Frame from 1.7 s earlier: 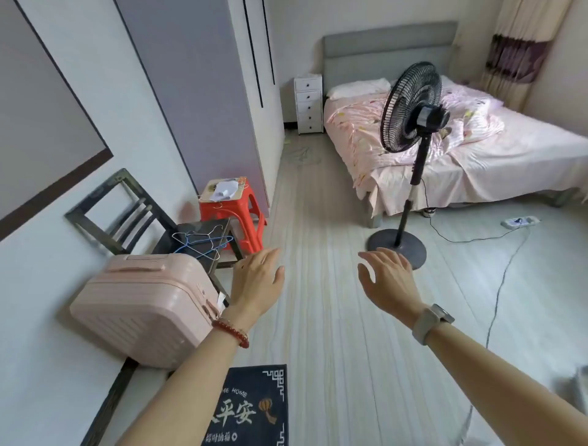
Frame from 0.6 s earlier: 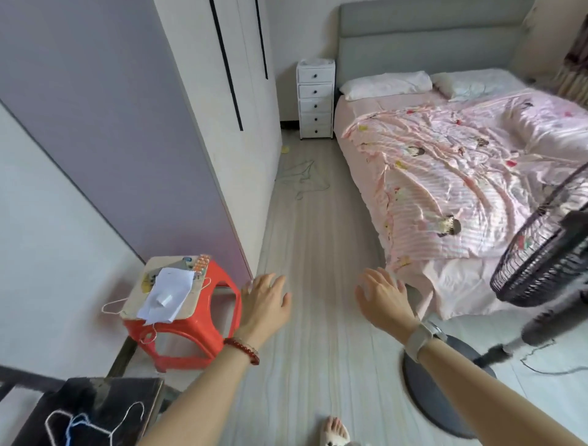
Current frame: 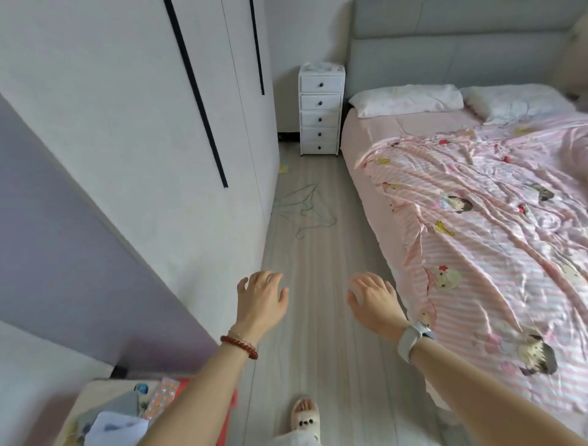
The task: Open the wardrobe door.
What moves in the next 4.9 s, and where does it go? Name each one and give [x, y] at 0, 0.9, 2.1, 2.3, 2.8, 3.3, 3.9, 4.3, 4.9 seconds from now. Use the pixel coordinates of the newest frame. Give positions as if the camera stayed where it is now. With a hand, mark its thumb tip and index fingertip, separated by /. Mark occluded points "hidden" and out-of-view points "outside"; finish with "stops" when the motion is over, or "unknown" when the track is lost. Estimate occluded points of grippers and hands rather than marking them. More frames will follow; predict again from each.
wardrobe door with long black handle: [142, 161] [142, 161] outside outside [107, 111] [131, 244] [57, 284] stops
plain wardrobe door without handle: [228, 138] [228, 138] [228, 138] [228, 138] [228, 138] [228, 138] [228, 138] [228, 138] [186, 26]
left hand: [283, 285]/[279, 272] [274, 129]/[273, 126] [175, 21]/[185, 29] [184, 19]/[194, 30] [287, 27]/[305, 39] [390, 90]/[391, 93] [338, 107]/[323, 85] [200, 42]/[165, 27] [215, 17]/outside
right hand: [351, 288]/[350, 291] [303, 127]/[299, 128] [187, 36]/outside [205, 46]/[184, 22] [284, 70]/[263, 67] [376, 163]/[356, 143] [307, 131]/[292, 135] [216, 44]/[195, 18] [222, 32]/[209, 0]

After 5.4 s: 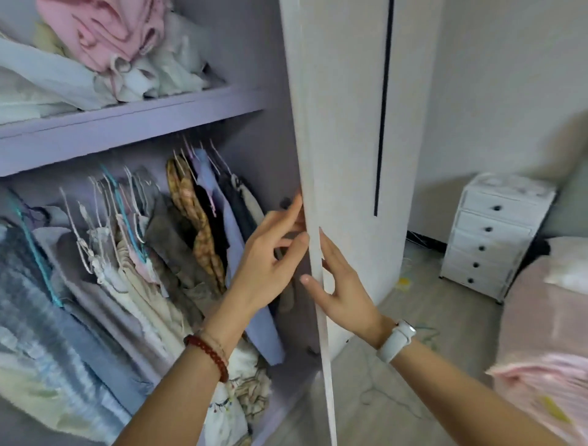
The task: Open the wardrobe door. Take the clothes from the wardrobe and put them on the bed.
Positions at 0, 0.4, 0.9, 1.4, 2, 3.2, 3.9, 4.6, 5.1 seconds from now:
plain wardrobe door without handle: [311, 221] [364, 182] [373, 155] [297, 157] stops
blue and white crochet cardigan on hanger: [257, 216] [257, 216] [257, 216] [257, 216] [258, 220] [293, 257] outside hidden hidden
left hand: [306, 234]/[300, 189] [412, 189]/[434, 144] [422, 171]/[443, 134] [235, 241]/[235, 221] [223, 180]/[213, 167] [275, 212]/[281, 195] outside unknown
right hand: [301, 270]/[314, 226] [432, 220]/[435, 231] [457, 202]/[463, 179] [301, 249]/[294, 234] [237, 174]/[237, 166] [334, 239]/[337, 245] outside unknown

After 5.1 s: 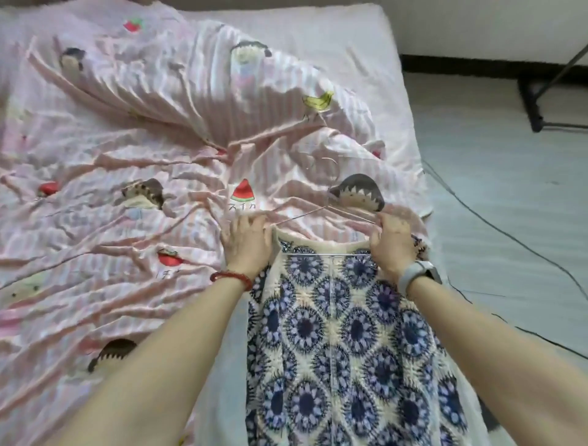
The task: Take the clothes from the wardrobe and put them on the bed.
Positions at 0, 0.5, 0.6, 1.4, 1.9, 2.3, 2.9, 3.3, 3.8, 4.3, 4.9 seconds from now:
left hand: [268, 224]/[266, 215] [213, 275]/[206, 241] [152, 324]/[141, 289] unknown
right hand: [371, 226]/[374, 217] [299, 260]/[298, 226] [248, 288]/[249, 250] unknown

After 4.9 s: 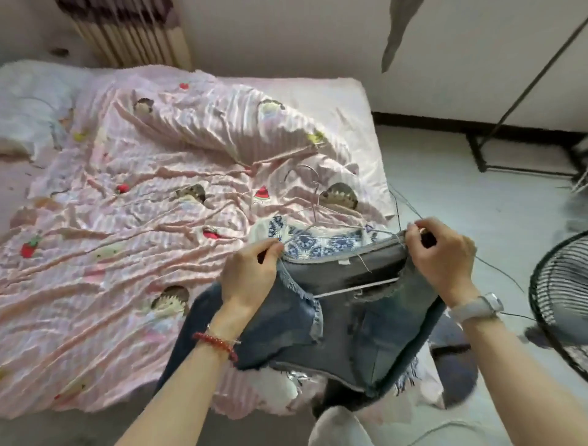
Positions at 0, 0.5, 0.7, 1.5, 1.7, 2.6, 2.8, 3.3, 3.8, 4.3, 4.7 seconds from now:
denim jacket on hanger: [326, 326] [323, 278] [323, 290] [267, 289] stops
left hand: [278, 241]/[278, 236] [296, 184]/[295, 188] [301, 206]/[294, 197] [131, 317]/[121, 298] outside unknown
right hand: [414, 221]/[413, 229] [365, 191]/[366, 188] [354, 211]/[361, 197] [195, 277]/[190, 260] [4, 421]/outside unknown

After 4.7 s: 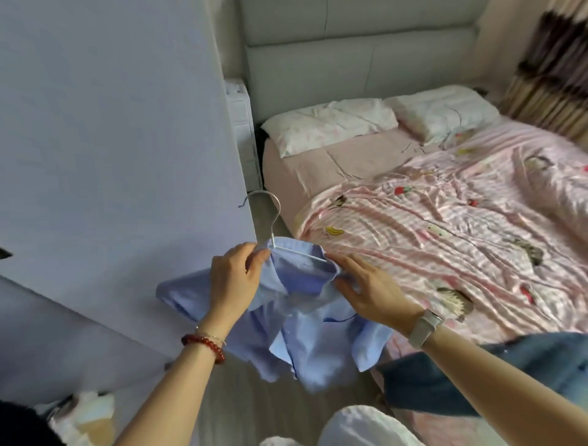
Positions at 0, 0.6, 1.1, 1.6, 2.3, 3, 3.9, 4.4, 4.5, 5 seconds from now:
light blue shirt on hanger: [299, 322] [474, 263] [466, 306] [440, 282] stops
left hand: [266, 247]/[263, 256] [534, 195]/[533, 171] [492, 275]/[486, 263] [475, 251]/[473, 241] [245, 288]/[233, 283] unknown
right hand: [335, 275]/[327, 250] outside [582, 272]/[582, 277] [541, 260]/[548, 253] [307, 266]/[299, 266] outside outside outside outside outside

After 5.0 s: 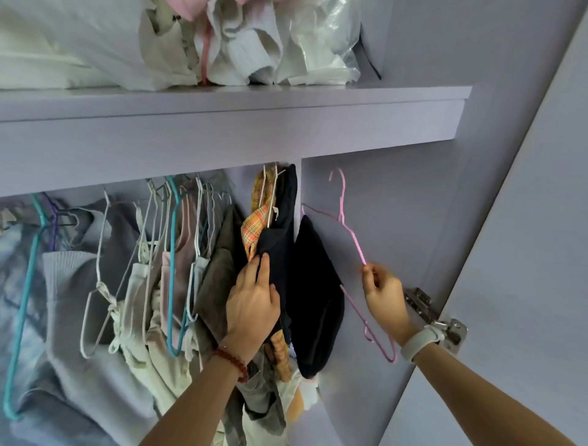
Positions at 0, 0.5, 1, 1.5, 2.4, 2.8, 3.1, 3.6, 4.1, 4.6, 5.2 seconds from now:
black trousers on pink hanger: [317, 294] [341, 402] outside outside outside hidden hidden hidden outside outside outside
left hand: [271, 292]/[264, 260] [321, 352]/[321, 318] outside unknown
right hand: [365, 268]/[358, 272] [446, 433]/[447, 444] unknown

